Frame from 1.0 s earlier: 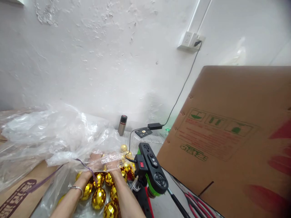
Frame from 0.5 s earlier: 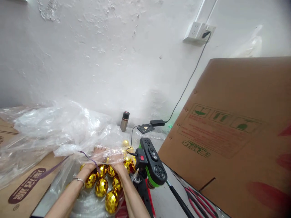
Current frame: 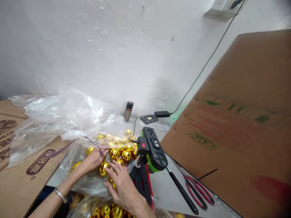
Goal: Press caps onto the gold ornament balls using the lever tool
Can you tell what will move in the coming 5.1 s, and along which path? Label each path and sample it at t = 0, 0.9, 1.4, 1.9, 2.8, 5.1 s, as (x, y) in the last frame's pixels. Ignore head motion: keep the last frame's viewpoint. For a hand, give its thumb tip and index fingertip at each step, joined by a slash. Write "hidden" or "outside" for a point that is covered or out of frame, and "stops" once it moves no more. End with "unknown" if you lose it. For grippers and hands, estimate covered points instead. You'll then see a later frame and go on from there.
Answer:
gold faceted ornament ball: (104, 169) (107, 166) (108, 169) (94, 198) hidden hidden
left hand: (109, 151)/(111, 150) (107, 168)/(108, 158) (110, 170)/(110, 161) (90, 189)/(99, 189) (95, 213)/(97, 197) unknown
right hand: (107, 181)/(104, 166) (112, 191)/(113, 171) unknown

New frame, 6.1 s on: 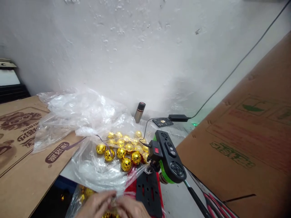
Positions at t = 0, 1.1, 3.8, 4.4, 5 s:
black-handled press lever: (198, 202) (198, 202) (198, 202) outside outside
gold faceted ornament ball: (101, 148) (104, 187) hidden hidden hidden
gold faceted ornament ball: (109, 155) (119, 195) hidden hidden hidden
gold faceted ornament ball: (121, 153) (121, 153) (146, 187) (148, 189) (148, 188)
left hand: (109, 187)/(112, 182) (104, 193)/(103, 177) (149, 195)/(145, 178) stops
right hand: (114, 206)/(113, 194) (117, 215)/(119, 185) outside (190, 210)/(177, 217) (190, 211)/outside

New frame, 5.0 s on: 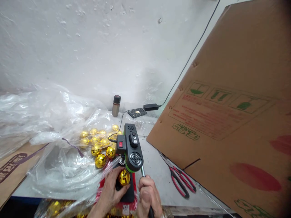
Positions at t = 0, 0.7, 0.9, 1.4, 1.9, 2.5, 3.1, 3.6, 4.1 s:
black-handled press lever: (148, 201) (143, 202) (154, 203) (153, 202) (157, 200) (158, 201) (157, 202) (160, 197) (160, 199)
gold faceted ornament ball: (111, 152) (111, 152) (111, 152) (111, 152) (111, 152) (111, 152) (99, 159) (114, 174) (119, 177)
left hand: (126, 183)/(123, 168) (125, 182)/(123, 169) (126, 181)/(122, 167) (98, 167)/(99, 160) (100, 164)/(99, 158) (107, 169)/(109, 161) (94, 154)/(100, 154) (114, 174)/(111, 163) (117, 181)/(120, 167)
right hand: (147, 190)/(138, 200) (143, 194)/(134, 199) (148, 181)/(140, 192) (147, 180)/(140, 191) (148, 177)/(142, 191) (148, 176)/(141, 188) (148, 178)/(142, 191) (150, 171)/(145, 187) (149, 176)/(143, 188)

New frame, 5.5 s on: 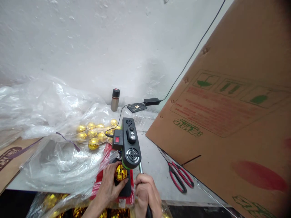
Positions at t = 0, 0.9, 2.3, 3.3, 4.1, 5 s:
black-handled press lever: (146, 201) (145, 200) (149, 203) (156, 199) (146, 199) (144, 201)
gold faceted ornament ball: (94, 144) (94, 144) (97, 142) (118, 173) (121, 173) (121, 172)
left hand: (123, 177)/(121, 168) (124, 176)/(121, 165) (99, 144)/(96, 136) (118, 178)/(122, 162) (123, 179)/(122, 168) (123, 177)/(124, 165)
right hand: (143, 186)/(132, 196) (143, 188)/(131, 193) (143, 181)/(135, 194) (147, 175)/(139, 189) (143, 187)/(133, 195) (143, 186)/(134, 194)

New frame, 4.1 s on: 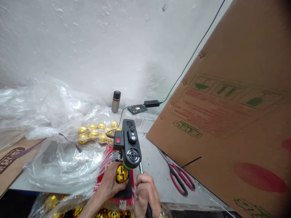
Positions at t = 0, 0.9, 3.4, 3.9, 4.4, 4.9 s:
black-handled press lever: (146, 199) (145, 201) (147, 199) (153, 199) (154, 200) (156, 195)
gold faceted ornament ball: (83, 139) (83, 139) (85, 135) (97, 163) (104, 169) (113, 172)
left hand: (123, 180)/(123, 170) (123, 179)/(124, 166) (88, 135)/(86, 132) (102, 160)/(102, 159) (105, 163)/(106, 164) (118, 174)/(115, 161)
right hand: (144, 187)/(133, 195) (143, 186)/(134, 194) (143, 180)/(132, 194) (145, 176)/(138, 189) (145, 177)/(136, 187) (146, 172)/(138, 184)

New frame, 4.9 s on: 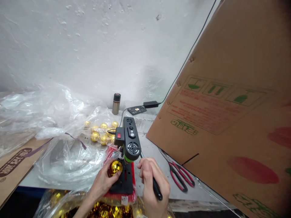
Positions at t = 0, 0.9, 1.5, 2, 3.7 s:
black-handled press lever: (154, 183) (145, 189) (145, 189) (145, 190) (148, 187)
gold faceted ornament ball: (115, 168) (122, 168) (122, 168) (122, 168) hidden
left hand: (120, 171)/(117, 160) (124, 178)/(124, 168) (124, 178)/(124, 169) (124, 177)/(125, 168) (97, 138)/(95, 137)
right hand: (144, 164)/(137, 174) (143, 175)/(134, 187) (143, 178)/(133, 188) (143, 178)/(134, 188) (145, 170)/(135, 182)

